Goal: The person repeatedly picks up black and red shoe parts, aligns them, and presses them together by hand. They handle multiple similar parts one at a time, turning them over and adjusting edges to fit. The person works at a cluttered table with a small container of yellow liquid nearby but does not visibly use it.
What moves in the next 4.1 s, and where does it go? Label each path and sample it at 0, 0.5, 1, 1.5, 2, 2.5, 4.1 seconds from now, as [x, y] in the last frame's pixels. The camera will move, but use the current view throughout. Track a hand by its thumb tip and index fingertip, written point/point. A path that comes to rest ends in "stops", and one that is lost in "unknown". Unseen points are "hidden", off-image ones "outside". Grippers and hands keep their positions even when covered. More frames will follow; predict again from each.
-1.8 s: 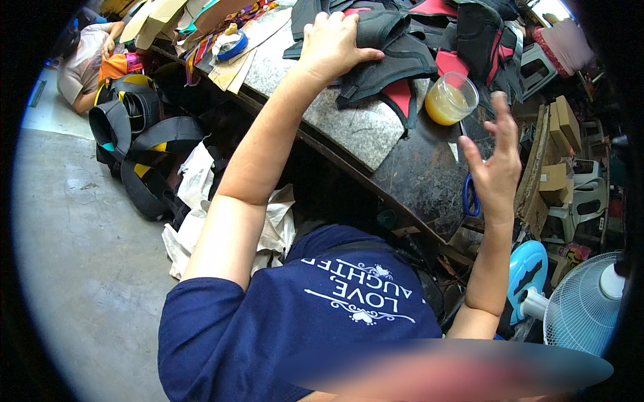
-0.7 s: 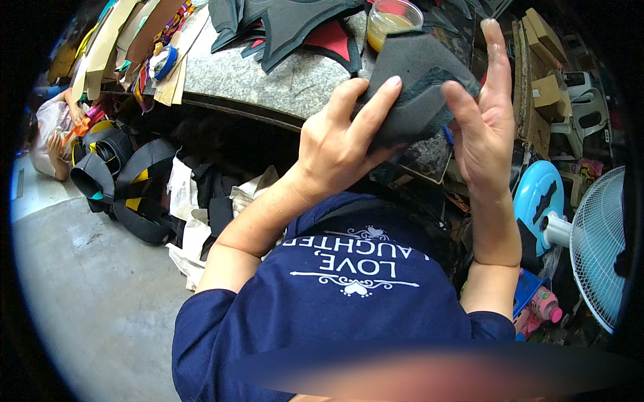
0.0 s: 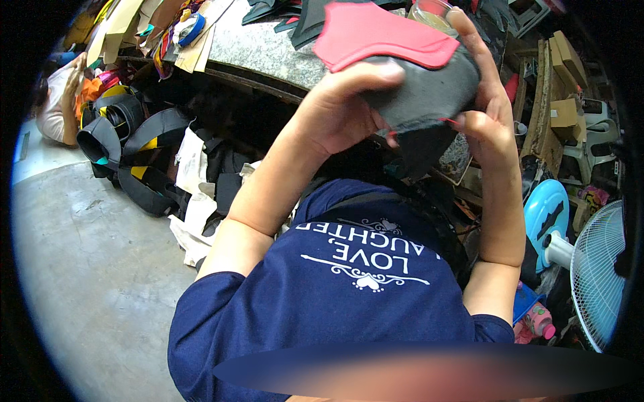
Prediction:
black and red shoe upper: [408, 80] [358, 37] [370, 30] [371, 33] [358, 36] [376, 47] [359, 49]
left hand: [373, 58]/[412, 54] [361, 31]/[368, 16] [352, 28]/[372, 19] [365, 34]/[385, 25] [356, 42]/[360, 25] [362, 60]/[370, 34] [358, 54]/[357, 37]
right hand: [457, 120]/[455, 22] [423, 97]/[438, 47] [512, 117]/[431, 14] [386, 132]/[403, 34] [514, 103]/[412, 62] [533, 50]/[411, 26] [411, 80]/[383, 33]

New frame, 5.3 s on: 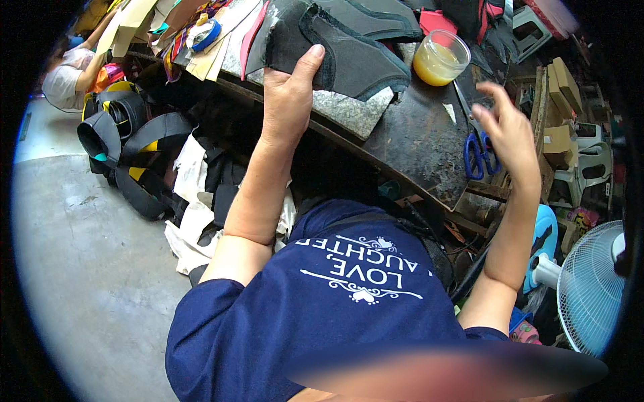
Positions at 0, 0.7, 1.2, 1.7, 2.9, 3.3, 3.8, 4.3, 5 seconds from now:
black and red shoe upper: [322, 48] [354, 60] [301, 53] [302, 15] [374, 47] [367, 47] [367, 55] [366, 62] [399, 96]
blue-handled scissors: [473, 136] [473, 136] [473, 136] [488, 142] [450, 109] [468, 112] [464, 105] [485, 99] [457, 125]
left hand: [320, 51]/[316, 32] [346, 51]/[340, 32] [285, 48]/[269, 24] [312, 68]/[318, 55] [327, 98]/[331, 95] [322, 92]/[319, 88] [317, 85]/[313, 82] [313, 91]/[313, 89] [341, 115]/[402, 58]
right hand: [476, 109]/[483, 94] [470, 123]/[502, 84] [520, 137]/[542, 113] [493, 167]/[506, 123] [436, 149]/[485, 67] [463, 147]/[500, 63] [474, 133]/[459, 44] [471, 127]/[493, 45] [437, 154]/[483, 83]

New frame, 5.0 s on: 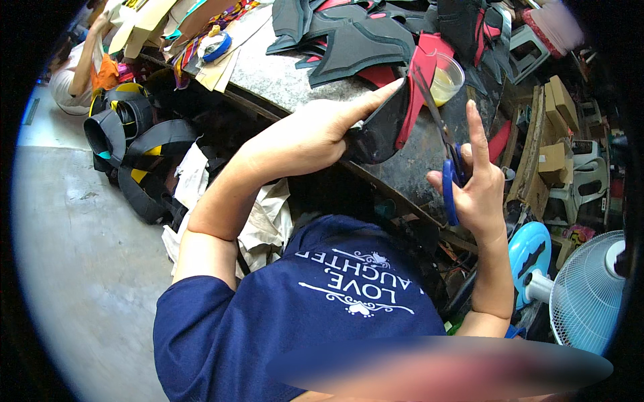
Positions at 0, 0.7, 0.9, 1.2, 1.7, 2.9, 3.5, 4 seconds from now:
black and red shoe upper: [394, 116] [327, 90] [340, 90] [365, 92] [385, 72] [394, 70] stops
blue-handled scissors: [447, 143] [465, 150] stops
left hand: [340, 133]/[399, 80] [299, 67]/[305, 61] [337, 97]/[334, 70] [364, 136]/[369, 109] [380, 100]/[385, 71] [443, 116]/[432, 96] [404, 73]/[418, 98] [399, 82]/[400, 97]
right hand: [429, 172]/[474, 103] [469, 163]/[493, 121] [468, 146]/[503, 97] [503, 111]/[486, 80] [483, 122]/[500, 89] [500, 161]/[460, 82] [504, 176]/[461, 86] [526, 165]/[465, 92]

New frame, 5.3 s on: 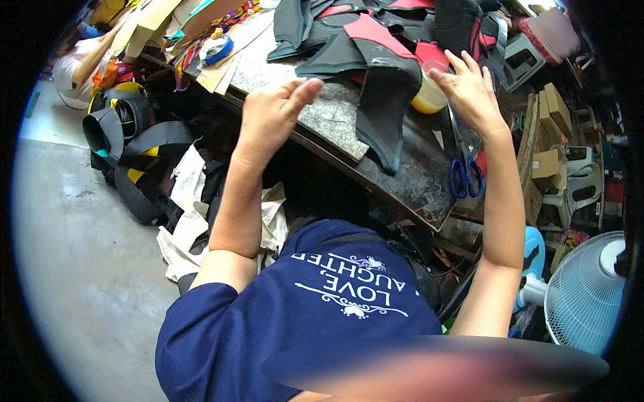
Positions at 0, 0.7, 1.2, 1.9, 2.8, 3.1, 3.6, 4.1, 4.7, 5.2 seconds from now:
black and red shoe upper: [387, 85] [387, 85] [391, 85] [408, 138] [383, 144] [386, 111] [397, 75] [383, 76] [375, 73] [380, 74]
left hand: [316, 82]/[309, 92] [338, 26]/[335, 23] [377, 40]/[348, 20] [422, 80]/[433, 50] [404, 90]/[429, 58] [382, 54]/[392, 28] [407, 138]/[403, 100] [386, 94]/[400, 95] [380, 80]/[392, 81] [385, 94]/[399, 92]
right hand: [430, 77]/[438, 77] [522, 113]/[513, 68] [487, 108]/[505, 56] [508, 98]/[458, 49] [474, 132]/[432, 67] [506, 132]/[427, 83] [422, 109]/[458, 63] [442, 159]/[417, 86] [415, 186]/[400, 108] [420, 179]/[405, 108]

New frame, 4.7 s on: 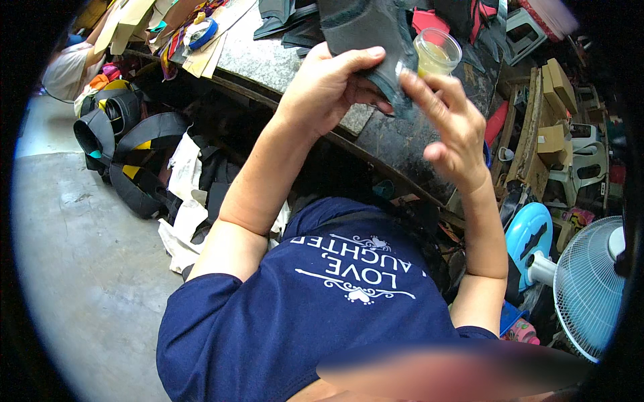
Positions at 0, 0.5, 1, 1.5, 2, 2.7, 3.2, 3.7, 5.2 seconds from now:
black and red shoe upper: [370, 40] [377, 39] [387, 11] hidden [486, 37] [475, 33] stops
black padded shoe upper: [302, 32] [302, 32] [302, 32] [302, 32] [302, 32] [302, 32] [302, 32] [302, 32] [362, 84]
left hand: [376, 47]/[390, 49] [383, 62]/[398, 60] [389, 108]/[386, 81] [355, 74]/[357, 60] [349, 69]/[352, 56] [298, 101]/[296, 74] [365, 142]/[370, 101] [276, 93]/[250, 65] [344, 55]/[352, 56]
right hand: [421, 161]/[400, 76] [426, 154]/[405, 76] [408, 30]/outside unknown

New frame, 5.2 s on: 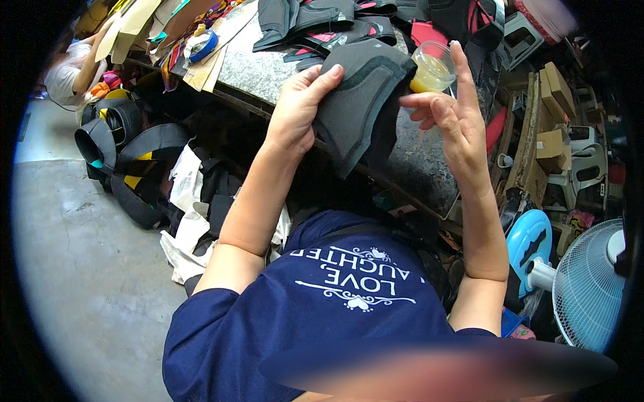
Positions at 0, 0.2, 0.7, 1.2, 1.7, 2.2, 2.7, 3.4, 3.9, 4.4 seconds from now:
black padded shoe upper: [362, 100] [392, 112] [377, 96] [326, 86] [325, 84] [329, 82] [334, 83] [340, 86] [342, 86] [354, 86]
blue-handled scissors: hidden hidden hidden [466, 142] [490, 140] [387, 140] [400, 146] [415, 154] [417, 153] [450, 164]
left hand: [344, 71]/[352, 72] [377, 148]/[381, 118] [370, 109]/[377, 92] [318, 54]/[334, 58] [325, 55]/[335, 61] [332, 56]/[351, 61] [338, 59]/[356, 64] [341, 66]/[344, 76] [342, 64]/[362, 68] [344, 66]/[353, 78]
right hand: [443, 102]/[455, 49] [451, 89]/[470, 34] [421, 115]/[454, 53] [474, 152]/[485, 111] [481, 166]/[513, 125] [417, 179]/[396, 100] [416, 177]/[407, 100] [435, 192]/[420, 104] [440, 184]/[419, 102] [445, 191]/[459, 109]

